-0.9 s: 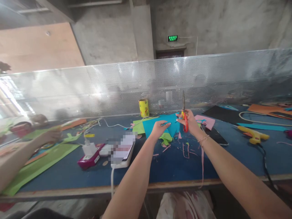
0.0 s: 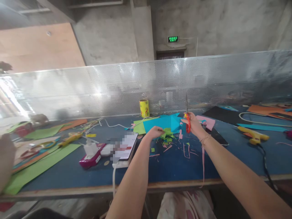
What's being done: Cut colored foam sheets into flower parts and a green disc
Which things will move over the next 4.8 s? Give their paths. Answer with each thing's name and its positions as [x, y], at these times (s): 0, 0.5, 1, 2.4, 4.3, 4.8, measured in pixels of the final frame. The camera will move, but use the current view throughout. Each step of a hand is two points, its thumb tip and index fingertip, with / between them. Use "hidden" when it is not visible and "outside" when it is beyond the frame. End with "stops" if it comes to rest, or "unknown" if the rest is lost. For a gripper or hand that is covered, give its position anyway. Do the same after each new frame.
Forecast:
red-handled scissors: [188, 117] [185, 118] [185, 119] [179, 126] [193, 121] [182, 126]
large blue foam sheet: [162, 123] [162, 123] [162, 123] [162, 123] [167, 119] [161, 114]
green foam disc: [167, 131] [166, 131] [163, 127] [164, 124] [166, 134] [166, 134]
left hand: [165, 133]/[164, 135] [163, 131]/[163, 133] [161, 128]/[159, 129] [168, 124]/[166, 124] [156, 128]/[153, 125] [149, 130]/[149, 124]
right hand: [181, 120]/[185, 114] [179, 122]/[182, 116] [179, 122]/[182, 116] [173, 127]/[176, 120] [189, 124]/[194, 119] [185, 130]/[183, 127]

